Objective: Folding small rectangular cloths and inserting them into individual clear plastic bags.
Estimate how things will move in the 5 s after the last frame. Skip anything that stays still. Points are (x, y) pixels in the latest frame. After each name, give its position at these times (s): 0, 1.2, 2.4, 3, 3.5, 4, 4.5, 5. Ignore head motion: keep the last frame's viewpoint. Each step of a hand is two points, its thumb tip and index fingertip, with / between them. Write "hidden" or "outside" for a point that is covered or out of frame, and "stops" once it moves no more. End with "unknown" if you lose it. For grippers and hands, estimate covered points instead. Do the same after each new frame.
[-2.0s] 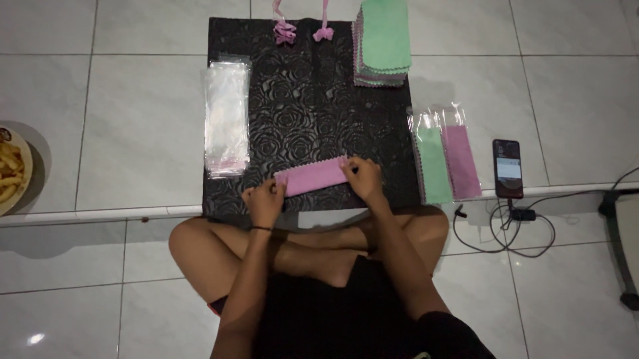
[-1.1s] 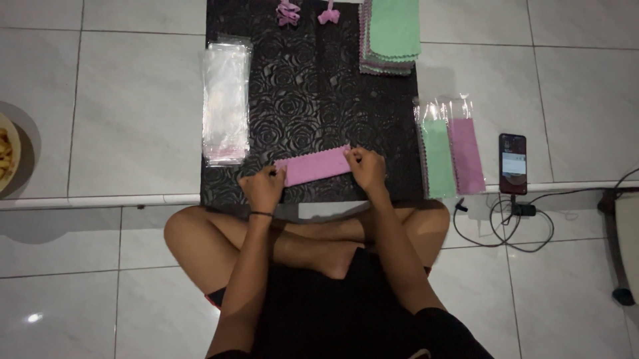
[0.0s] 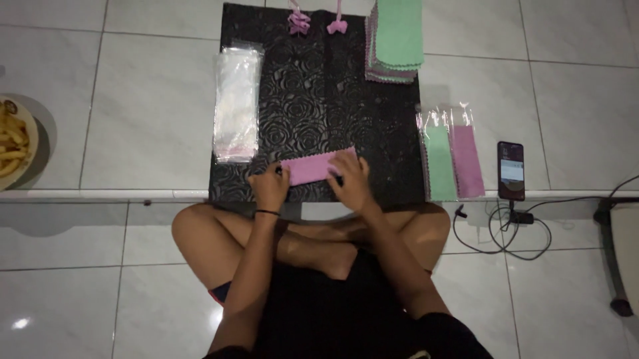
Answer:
clear plastic bag: hidden (232, 104) (231, 109) (281, 173) (316, 216) (314, 216) (320, 211) (324, 213)
left hand: (285, 170)/(280, 168) (267, 159)/(265, 155) (240, 138)/(237, 135) (303, 191)/(301, 187) (317, 212)/(313, 217) (324, 231)/(308, 216) (316, 216)/(313, 214) (318, 214)/(313, 213)
right hand: (327, 176)/(328, 162) (342, 166)/(339, 152) (340, 167)/(337, 155) (318, 210)/(325, 182) (326, 206)/(323, 196) (328, 225)/(325, 220) (343, 205)/(345, 188) (336, 218)/(338, 200)

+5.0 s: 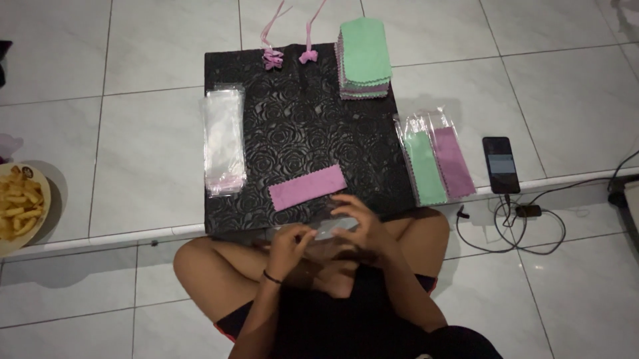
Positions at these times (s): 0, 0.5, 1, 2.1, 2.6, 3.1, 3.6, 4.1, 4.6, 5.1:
clear plastic bag: (319, 230) (317, 229) (316, 224) (318, 216) (318, 218) (318, 213) (324, 227) (322, 227) (258, 215) (262, 223)
left hand: (316, 233)/(311, 232) (312, 247)/(301, 238) (297, 244)/(291, 236) (271, 226)/(268, 225) (270, 229)/(269, 229) (279, 221)/(257, 209) (337, 240)/(332, 201) (331, 240)/(325, 211) (286, 224)/(261, 211) (286, 230)/(263, 216)
right hand: (332, 234)/(332, 216) (341, 218)/(346, 219) (355, 209)/(358, 212) (362, 203)/(363, 206) (362, 204)/(365, 207) (348, 208)/(353, 207) (332, 225)/(334, 223) (333, 227)/(335, 223) (324, 200)/(319, 186) (300, 191)/(294, 171)

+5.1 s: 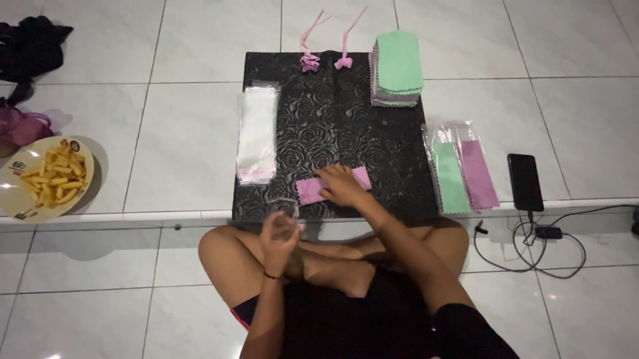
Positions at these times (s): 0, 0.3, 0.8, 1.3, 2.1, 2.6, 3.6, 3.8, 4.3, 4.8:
pink cloth: (333, 184) (333, 186) (331, 184) (329, 184) (356, 172) (389, 179) (389, 184) (390, 183) (379, 196) (373, 203)
clear plastic bag: (283, 219) (283, 220) (284, 220) (292, 219) (310, 209) (316, 207) (315, 214) (316, 215) (316, 217) (324, 219)
left hand: (304, 229)/(284, 213) (304, 228)/(284, 213) (301, 228)/(285, 214) (308, 223)/(291, 210) (318, 219)/(304, 200) (326, 216)/(313, 198) (331, 218)/(325, 198) (331, 219)/(325, 198) (335, 223)/(333, 199) (344, 224)/(335, 206)
right hand: (321, 193)/(317, 174) (322, 194)/(322, 177) (323, 190)/(323, 180) (316, 191)/(310, 185) (344, 180)/(343, 174) (372, 190)/(369, 184) (365, 197)/(363, 195) (367, 195)/(366, 193) (367, 207)/(362, 205) (361, 208)/(364, 205)

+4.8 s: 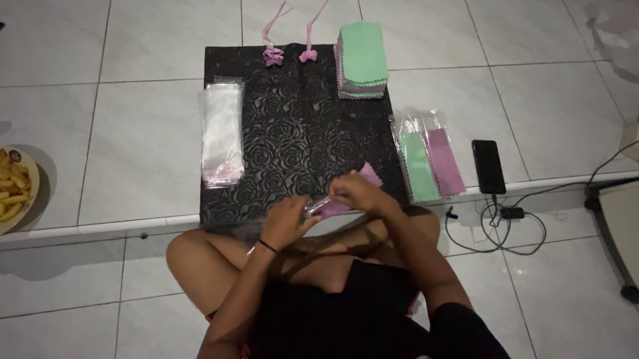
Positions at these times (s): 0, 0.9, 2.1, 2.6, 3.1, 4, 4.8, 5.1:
pink cloth: (344, 196) (347, 203) (335, 214) (325, 217) (326, 214) (328, 223) (337, 224) (315, 217)
clear plastic bag: (297, 215) (308, 213) (323, 218) (319, 219) (321, 217) (326, 224) (333, 224) (308, 206)
left hand: (317, 219)/(308, 202) (308, 221)/(314, 208) (330, 223)/(325, 215) (331, 224)/(324, 214) (328, 220)/(323, 211) (328, 225)/(325, 215) (328, 234)/(329, 224) (308, 206)/(305, 218)
right hand: (333, 202)/(336, 199) (375, 198)/(368, 190) (345, 207)/(337, 202) (332, 216)/(326, 208) (333, 213)/(324, 203) (334, 214)/(326, 206) (348, 214)/(343, 202) (340, 229)/(342, 199)

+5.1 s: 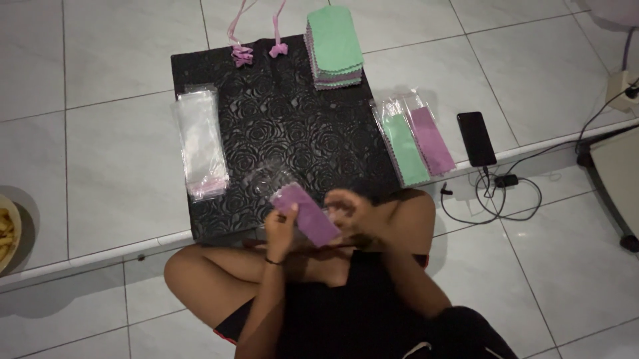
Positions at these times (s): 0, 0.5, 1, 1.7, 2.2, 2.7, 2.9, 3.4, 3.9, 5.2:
pink cloth: (306, 214) (299, 211) (356, 165) (447, 133) (442, 132) stops
clear plastic bag: (297, 204) (287, 202) (347, 157) (442, 125) stops
left hand: (297, 205)/(295, 217) (281, 202)/(285, 209) (309, 200)/(297, 185) (297, 173)/(295, 170) (297, 172)/(296, 171) (297, 172)/(295, 171) (297, 172)/(295, 171) (297, 174)/(296, 173) (293, 171)/(292, 170) (290, 167)/(290, 169)
right hand: (331, 224)/(329, 193) (329, 223)/(329, 212) (388, 203)/(391, 184) (468, 149)/(469, 146) (461, 152)/(464, 151) (460, 155)/(465, 153) (462, 156)/(465, 151) (358, 120)/(359, 113) (329, 72)/(332, 58) (368, 31)/(366, 41)

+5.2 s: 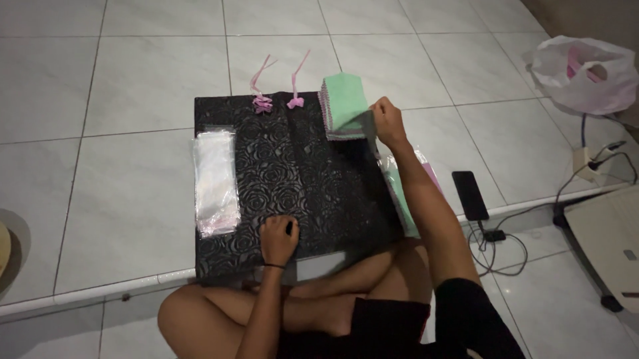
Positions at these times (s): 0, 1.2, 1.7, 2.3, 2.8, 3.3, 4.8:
green cloth with pale underside: (348, 104) (315, 215) (317, 212) (312, 222) stops
left hand: (295, 220)/(293, 222) (286, 228)/(287, 224) (321, 250)/(316, 239) (298, 246)/(297, 246) (301, 253)/(297, 249) (291, 233)/(283, 235) (281, 231)/(275, 235)
right hand: (375, 104)/(372, 112) (339, 217)/(340, 215) (343, 219)/(344, 217) (344, 228)/(343, 222) (347, 221)/(346, 218) (338, 207)/(341, 203) (336, 205)/(341, 204)

